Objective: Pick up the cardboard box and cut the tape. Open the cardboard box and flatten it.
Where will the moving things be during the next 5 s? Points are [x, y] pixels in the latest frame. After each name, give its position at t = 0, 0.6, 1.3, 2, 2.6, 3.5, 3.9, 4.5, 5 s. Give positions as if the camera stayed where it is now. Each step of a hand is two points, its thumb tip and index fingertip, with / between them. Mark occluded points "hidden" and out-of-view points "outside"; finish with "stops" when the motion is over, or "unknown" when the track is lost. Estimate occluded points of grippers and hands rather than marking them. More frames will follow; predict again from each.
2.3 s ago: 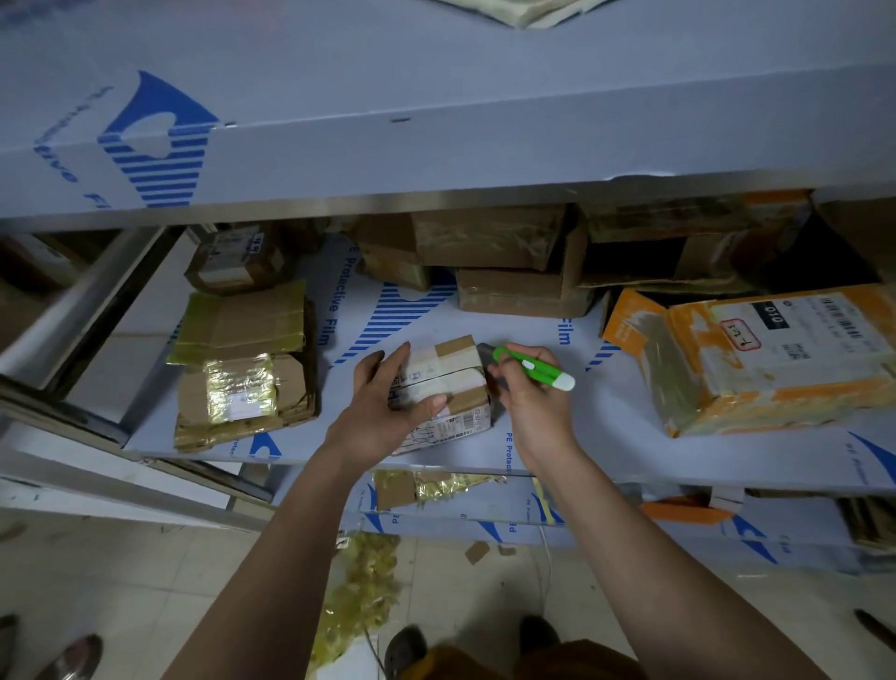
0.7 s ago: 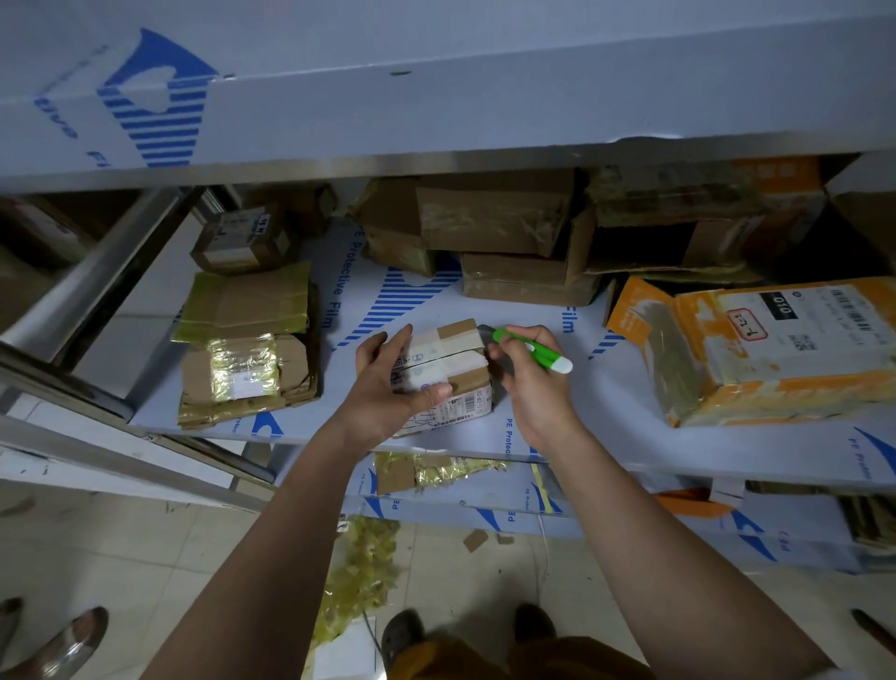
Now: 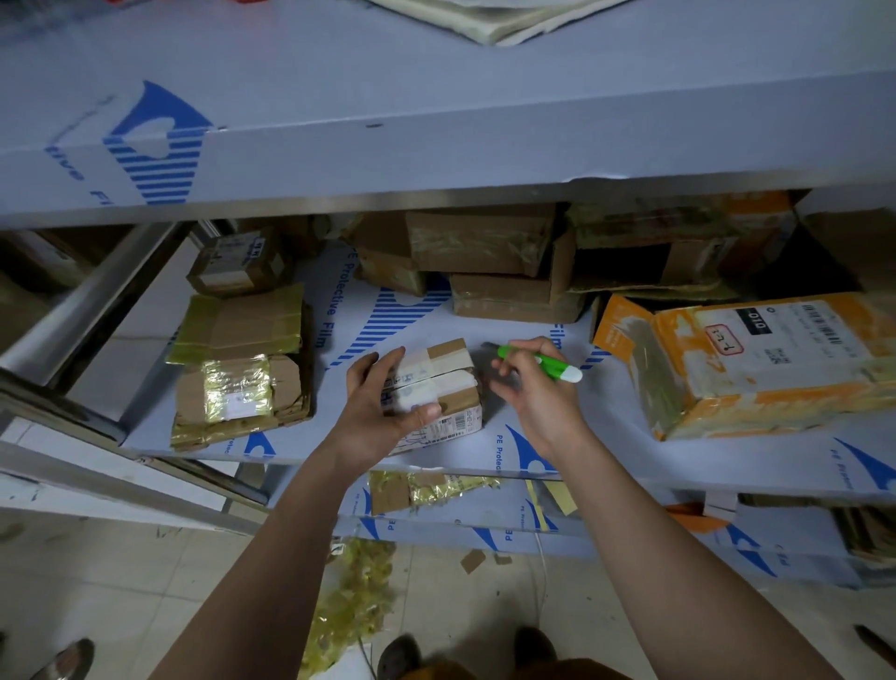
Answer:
small brown cardboard box with white printed tape: [434, 394] [433, 395] [399, 358] [417, 398] [418, 392] [421, 375] [425, 377] [411, 373] [422, 368]
green utility knife: [538, 363] [567, 389] [552, 402] [539, 413] stops
left hand: [433, 407]/[406, 349] [432, 405]/[403, 352] [397, 420]/[392, 369] [417, 483]/[404, 441] [407, 488]/[396, 433] [406, 454]/[397, 404] [412, 451]/[401, 397] [392, 392]/[377, 384] [413, 426]/[410, 382]
right hand: [502, 356]/[507, 354] [557, 388]/[545, 368] [452, 394]/[445, 331] [471, 447]/[465, 400] [476, 438]/[462, 395] [484, 410]/[484, 388] [503, 434]/[472, 389] [459, 370]/[477, 375] [500, 390]/[491, 366]

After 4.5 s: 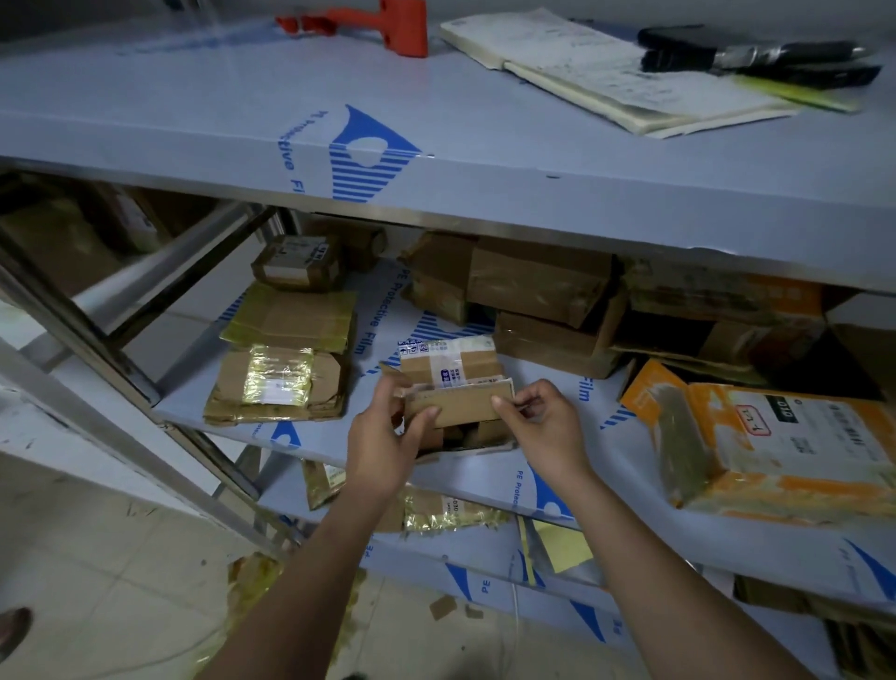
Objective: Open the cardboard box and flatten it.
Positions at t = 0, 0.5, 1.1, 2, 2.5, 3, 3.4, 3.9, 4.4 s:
small brown cardboard box with white printed tape: [454, 393] [461, 391] [461, 396] [449, 409] [455, 406] [431, 418] [405, 440] [388, 438] [313, 398]
left hand: [434, 406]/[422, 396] [443, 444]/[448, 402] [436, 450]/[444, 398] [421, 466]/[429, 399] [415, 473]/[435, 395] [366, 465]/[380, 381] [362, 465]/[361, 450] [329, 436]/[339, 411] [266, 385]/[274, 370]
right hand: [498, 399]/[513, 407] [533, 426]/[527, 402] [477, 425]/[517, 427] [495, 454]/[501, 432] [482, 431]/[510, 419] [509, 466]/[473, 430] [474, 496]/[431, 467] [438, 433]/[442, 393] [367, 399]/[372, 351]

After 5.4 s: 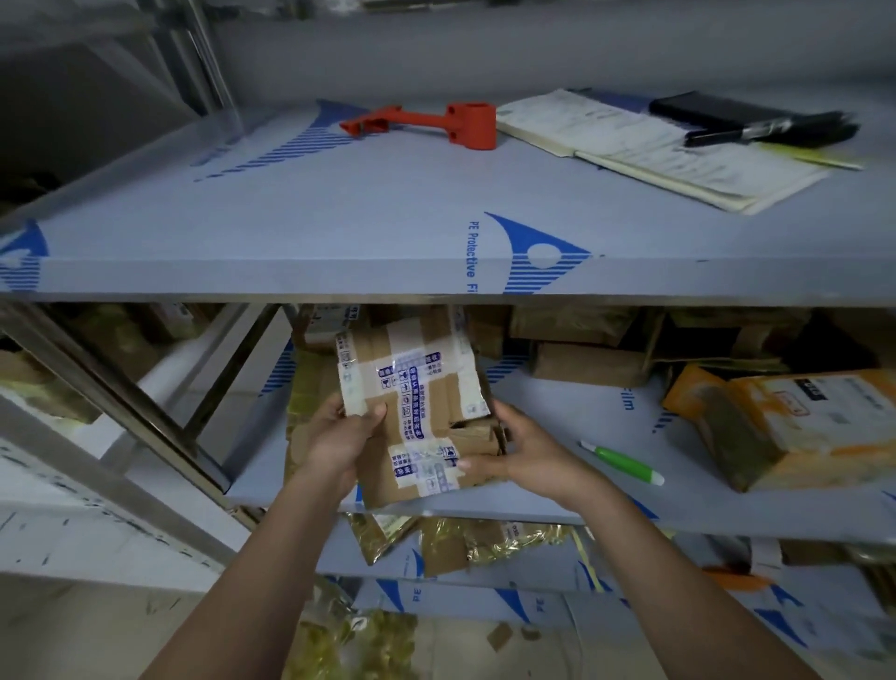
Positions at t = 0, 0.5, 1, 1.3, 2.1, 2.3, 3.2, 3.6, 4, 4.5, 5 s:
small brown cardboard box with white printed tape: [413, 401] [422, 399] [408, 403] [351, 406] [349, 413] [360, 403] outside outside outside outside outside
stack of flattened cardboard with yellow tape: [311, 400] [311, 400] [319, 411] [365, 476] [359, 491] [380, 486] outside outside outside outside outside
left hand: [386, 408]/[377, 389] [394, 405]/[375, 392] [363, 442]/[338, 421] [317, 428]/[301, 402] [320, 450]/[306, 427] [330, 445]/[319, 416] outside outside outside outside outside
right hand: [457, 463]/[457, 407] [472, 435]/[497, 428] [449, 440]/[444, 403] [388, 420]/[384, 392] [392, 437]/[396, 392] [404, 421]/[412, 383] outside outside outside outside outside

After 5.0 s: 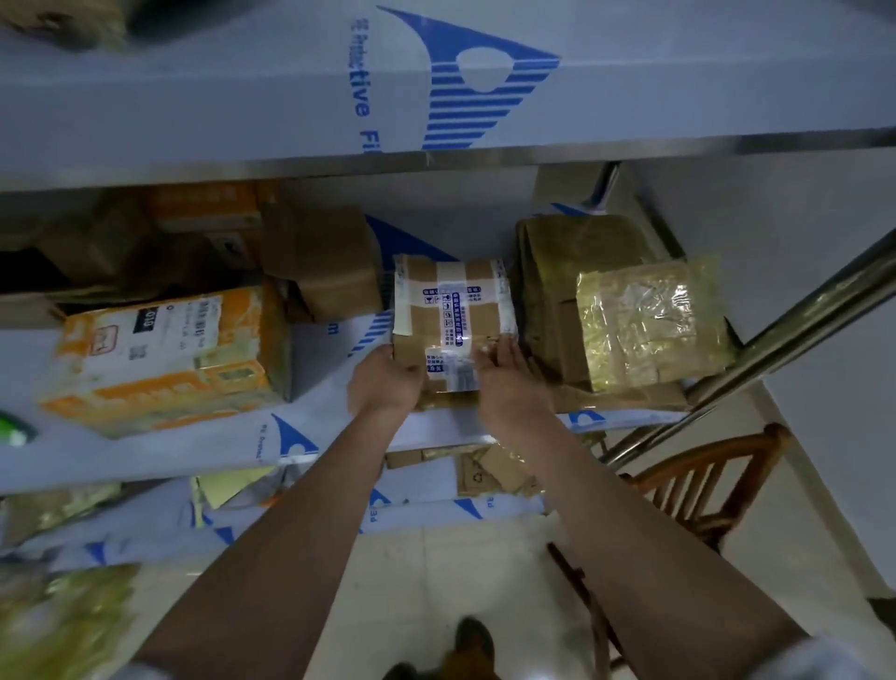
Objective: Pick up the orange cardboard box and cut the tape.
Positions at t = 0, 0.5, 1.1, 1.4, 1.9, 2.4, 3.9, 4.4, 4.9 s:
green utility knife: [8, 429] [8, 429] [8, 429] [8, 429] [8, 429] [8, 429] [4, 417] outside outside
orange cardboard box: [171, 359] [194, 353] [74, 388] outside outside outside outside outside outside
stack of flattened cardboard with yellow tape: [448, 398] [475, 363] [475, 363] hidden hidden hidden hidden hidden hidden
left hand: [418, 356]/[410, 353] [218, 365]/[223, 338] outside outside outside outside outside outside outside
right hand: [492, 392]/[480, 338] [341, 383]/[341, 319] outside/[29, 401] outside outside outside outside/[27, 428] outside outside

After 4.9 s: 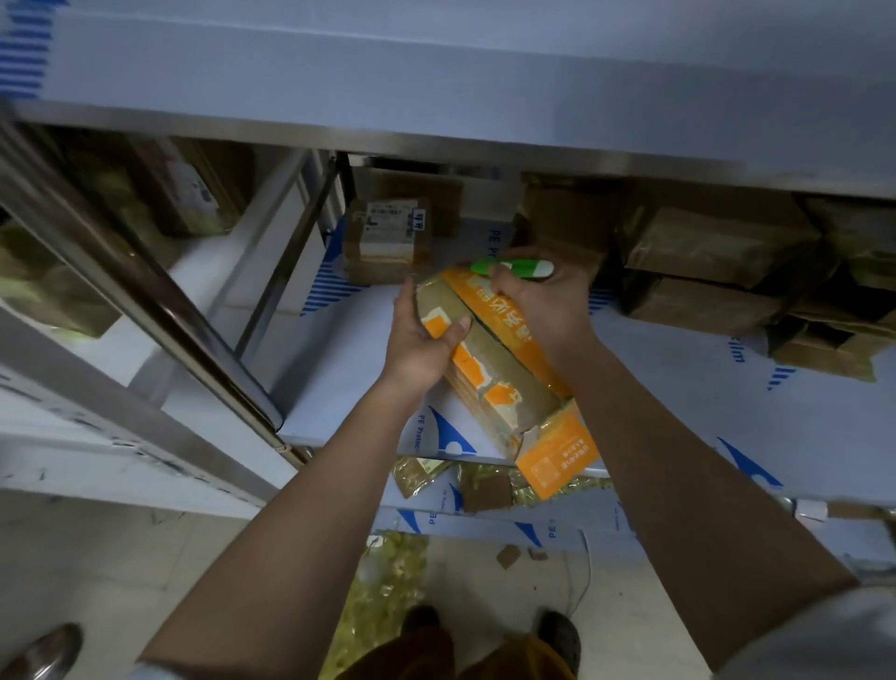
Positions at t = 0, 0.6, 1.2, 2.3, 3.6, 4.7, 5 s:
green utility knife: [510, 268] [487, 281] [483, 280] [569, 369] [689, 410] [676, 412] [668, 429]
orange cardboard box: [496, 365] [496, 370] [494, 368] [494, 361] [535, 366] stops
left hand: [464, 321]/[409, 278] [470, 314]/[421, 275] [472, 316]/[422, 273] [464, 314]/[424, 282] [583, 376]/[580, 322] [595, 404]/[589, 328] [594, 408]/[592, 331]
right hand: [495, 270]/[503, 263] [475, 280]/[465, 271] [469, 281]/[466, 275] [545, 377]/[542, 371] [666, 398]/[668, 377] [648, 394]/[639, 389] [639, 408]/[637, 405]

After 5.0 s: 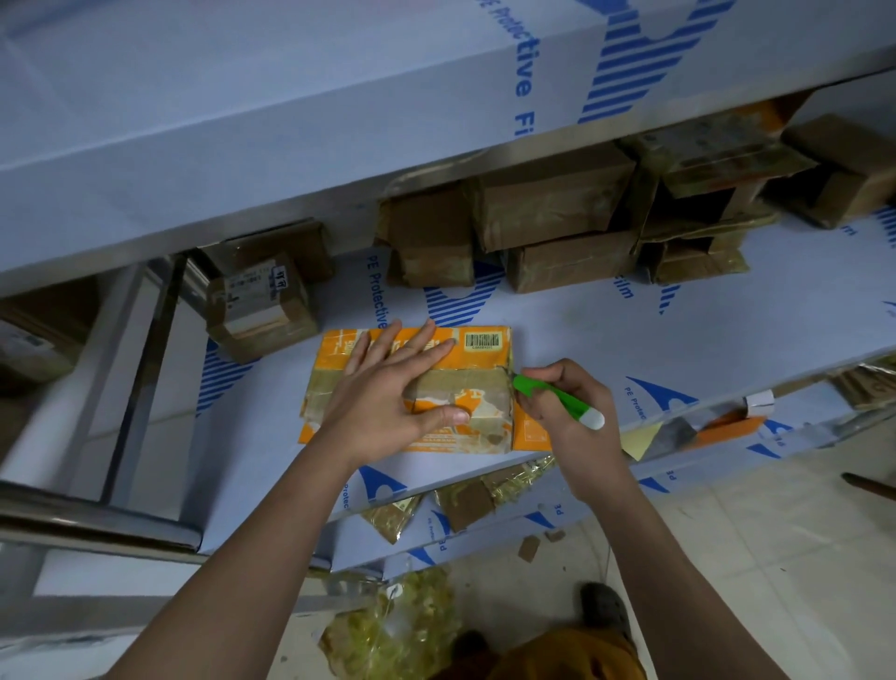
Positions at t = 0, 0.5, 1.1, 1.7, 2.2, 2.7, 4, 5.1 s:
green utility knife: [556, 400] [596, 427] [501, 446] [483, 382] [501, 440] [519, 369] [523, 381] [535, 425]
orange cardboard box: [412, 390] [415, 388] [371, 425] [386, 423] [372, 408] [379, 396] stops
left hand: [470, 413]/[458, 332] [460, 425]/[458, 336] [368, 349]/[280, 331] [342, 368]/[341, 341] [345, 369]/[344, 329] [438, 427]/[382, 336] [445, 423]/[395, 336] [445, 429]/[395, 334]
right hand: [530, 388]/[521, 388] [569, 414]/[559, 408] [484, 432]/[475, 421] [470, 375]/[465, 359] [489, 425]/[491, 405] [508, 362]/[504, 348] [505, 373]/[498, 374] [506, 413]/[506, 418]

